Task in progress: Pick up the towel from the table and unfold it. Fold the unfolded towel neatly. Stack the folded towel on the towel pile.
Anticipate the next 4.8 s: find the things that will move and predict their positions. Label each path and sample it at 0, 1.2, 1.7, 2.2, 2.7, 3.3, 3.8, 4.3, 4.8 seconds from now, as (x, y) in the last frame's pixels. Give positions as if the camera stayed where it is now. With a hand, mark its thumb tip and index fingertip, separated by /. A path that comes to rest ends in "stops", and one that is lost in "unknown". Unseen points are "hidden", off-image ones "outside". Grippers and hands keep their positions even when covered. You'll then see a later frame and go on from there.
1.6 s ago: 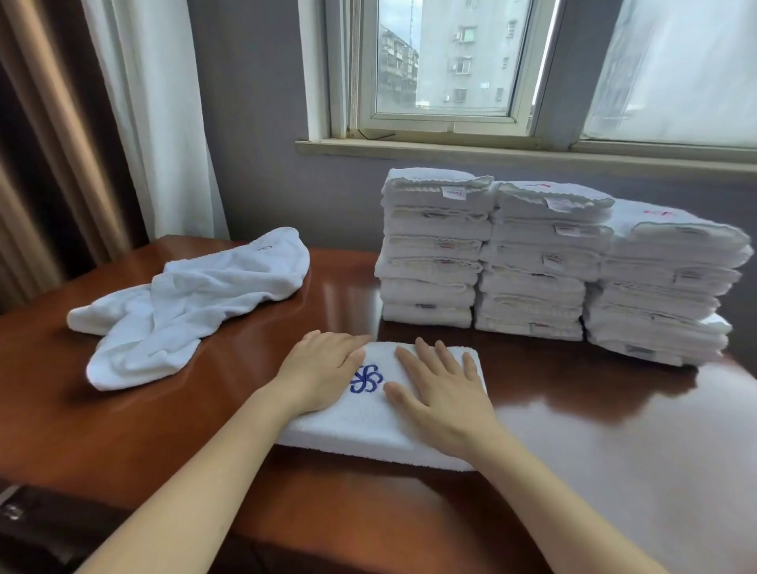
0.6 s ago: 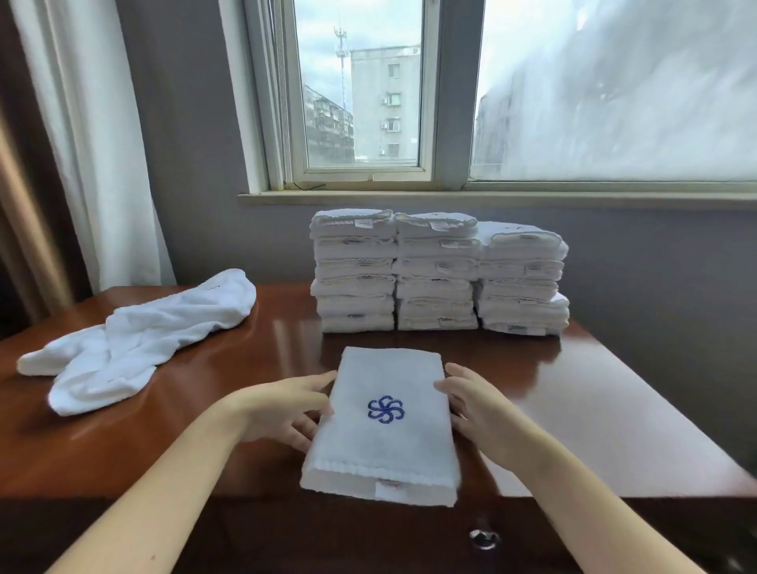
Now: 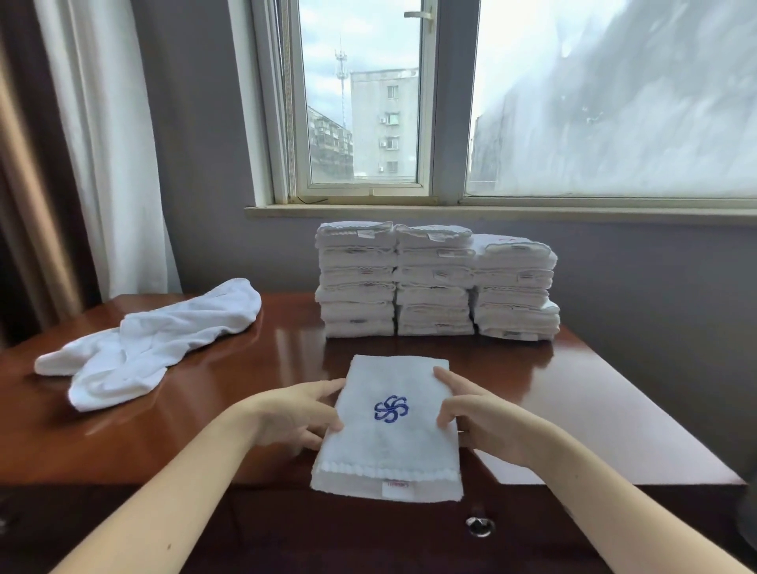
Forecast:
white towel with blue flower logo: (392, 424) (459, 172) (520, 200) (506, 231) stops
white towel with red flower logo: (154, 338) (154, 338) (154, 338) (154, 338) (154, 338) (154, 338) (165, 338) (177, 364) (198, 405)
left hand: (339, 433)/(366, 391) (410, 183)/(418, 143) (482, 204)/(483, 179) (474, 231)/(471, 239) (444, 226)/(446, 208) (240, 326)/(244, 307) (166, 362)/(181, 349) (159, 336)/(163, 334) (200, 355)/(193, 369)
right hand: (437, 430)/(422, 372) (504, 184)/(491, 141) (556, 204)/(545, 173) (527, 230)/(523, 245) (483, 205)/(472, 190) (277, 307)/(260, 294) (221, 336)/(213, 307) (202, 356)/(206, 368) (272, 351)/(281, 359)

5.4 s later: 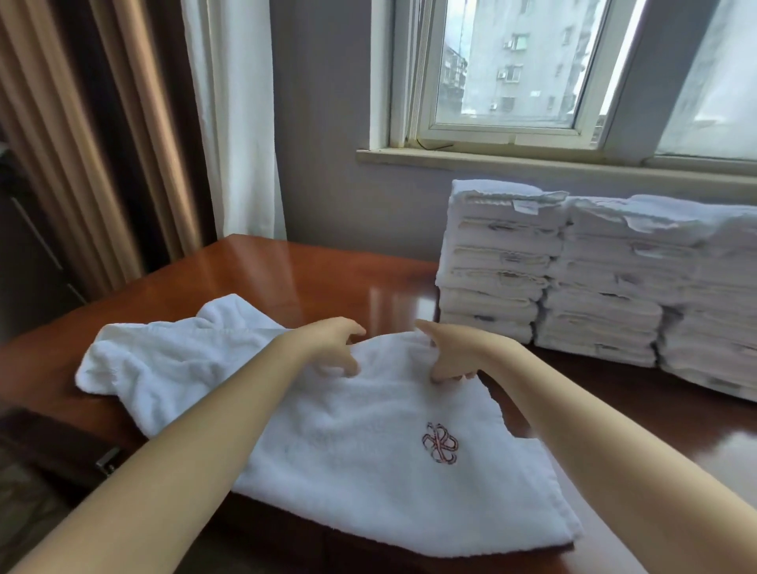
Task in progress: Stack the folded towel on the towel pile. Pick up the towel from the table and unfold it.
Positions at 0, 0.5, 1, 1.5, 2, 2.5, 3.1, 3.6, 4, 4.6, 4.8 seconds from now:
white towel with red flower logo: (331, 420) (376, 382) (437, 387) (420, 395) (408, 388) (470, 331) (492, 338) (451, 445) (501, 467) (531, 470) (537, 480)
left hand: (352, 370)/(363, 334) (421, 297)/(435, 290) (540, 368)/(520, 350) (480, 372)/(493, 368) (418, 381)/(412, 389) (374, 269)/(385, 266) (382, 95)/(384, 97) (514, 413)/(515, 365) (572, 400)/(590, 379) (591, 365)/(628, 354) (584, 401)/(620, 405)
right hand: (438, 376)/(413, 318) (524, 306)/(527, 304) (736, 375)/(731, 374) (620, 420)/(595, 391) (611, 394)/(589, 394) (698, 325)/(696, 307) outside (598, 431)/(615, 396) (685, 452)/(697, 409) outside outside

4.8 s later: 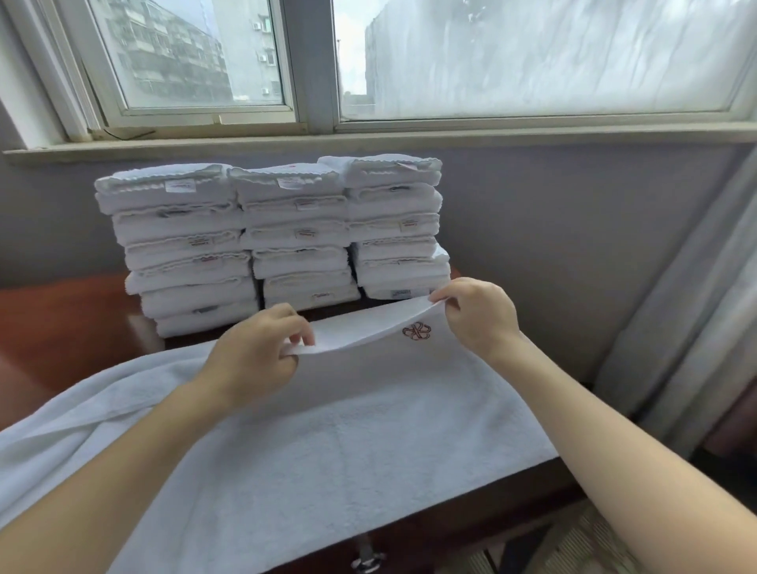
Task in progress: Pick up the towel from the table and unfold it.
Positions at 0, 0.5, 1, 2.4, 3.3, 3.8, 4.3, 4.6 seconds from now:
white towel with red flower logo: (290, 438) (266, 445) (293, 425) (237, 425) (235, 413) (271, 423) (264, 441) (273, 451)
left hand: (284, 353)/(309, 344) (336, 372)/(343, 352) (398, 373)/(397, 337) outside outside (67, 406)/(76, 377) outside/(62, 493) outside
right hand: (457, 298)/(432, 296) (437, 339)/(425, 339) (435, 349)/(437, 321) (33, 462)/(9, 472) outside (103, 396)/(103, 373) (83, 529)/(95, 457) outside/(42, 558)

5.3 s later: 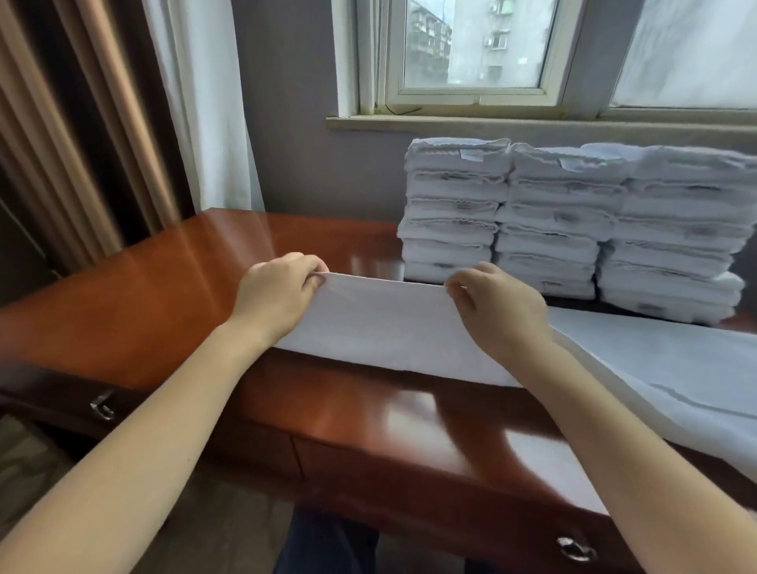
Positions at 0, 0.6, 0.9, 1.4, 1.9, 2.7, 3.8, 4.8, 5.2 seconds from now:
white towel with red flower logo: (544, 355) (507, 338) (497, 348) (479, 351) (481, 352) (509, 347) (493, 349) (491, 348) (544, 345)
left hand: (319, 267)/(323, 272) (391, 310)/(396, 290) (367, 316)/(372, 291) (456, 339)/(471, 312) (622, 404)/(654, 390) (654, 326)/(628, 331) (438, 308)/(439, 288) (292, 284)/(279, 283) (436, 256)/(424, 224)
right hand: (462, 279)/(452, 288) (441, 294)/(437, 292) (424, 300)/(418, 297) (510, 347)/(504, 315) (699, 440)/(656, 392) outside (472, 317)/(473, 287) (349, 323)/(352, 296) (453, 238)/(417, 263)

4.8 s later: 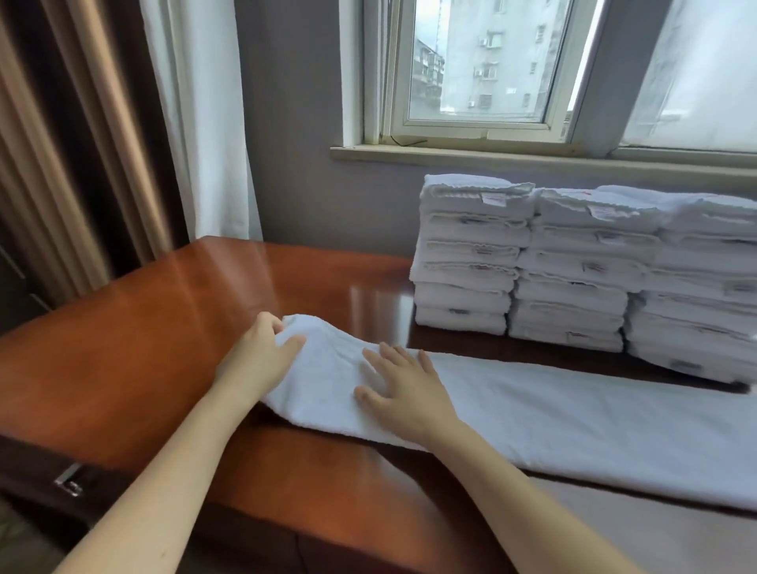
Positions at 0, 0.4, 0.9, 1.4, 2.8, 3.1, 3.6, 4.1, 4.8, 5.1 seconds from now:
white towel with red flower logo: (520, 414) (593, 425) (624, 431) (616, 429) (524, 418) (528, 415) (557, 420) (501, 395) (469, 403) (468, 403)
left hand: (296, 335)/(281, 333) (462, 314)/(446, 275) (521, 357)/(529, 337) (518, 387)/(514, 352) (751, 463)/(755, 427) (755, 458)/outside (739, 307)/(754, 360) (484, 337)/(493, 333) (452, 354)/(469, 328) (447, 357)/(453, 336)
right hand: (359, 382)/(362, 348) (486, 298)/(441, 321) (563, 389)/(559, 364) (538, 398)/(538, 360) outside outside (725, 366)/(751, 291) (553, 346)/(535, 315) (488, 384)/(489, 351) (498, 378)/(489, 352)

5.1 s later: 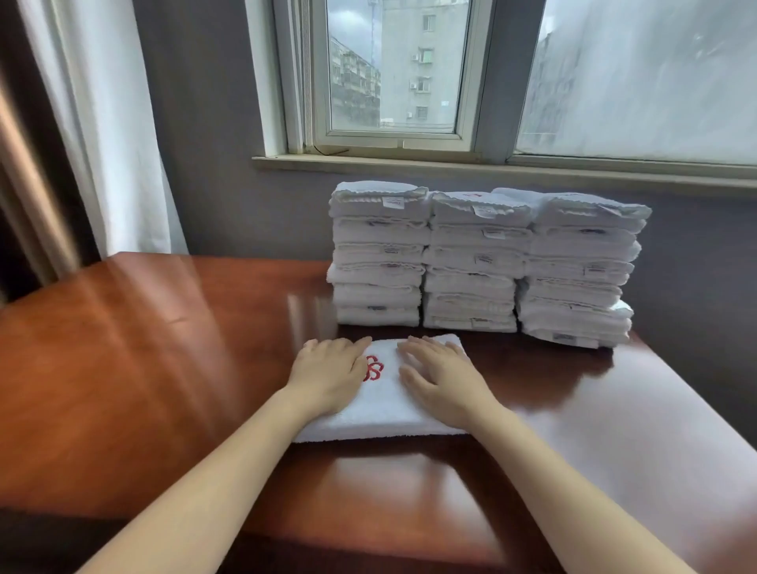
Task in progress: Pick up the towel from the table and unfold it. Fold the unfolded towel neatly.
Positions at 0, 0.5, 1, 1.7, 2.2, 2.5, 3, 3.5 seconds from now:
white towel with red flower logo: (381, 391) (399, 429) (420, 440) (421, 387) (405, 205) (403, 127) (386, 88) (378, 187)
left hand: (360, 351)/(368, 330) (390, 397)/(365, 379) (369, 446)/(376, 386) (353, 414)/(375, 320) (347, 229)/(363, 150) (351, 149)/(363, 86) (347, 85)/(353, 65) (341, 195)/(349, 177)
right hand: (403, 363)/(398, 341) (469, 395)/(492, 348) (483, 456)/(474, 403) (490, 423)/(474, 322) (463, 231)/(454, 146) (455, 145)/(443, 82) (431, 92)/(419, 67) (416, 189)/(409, 174)

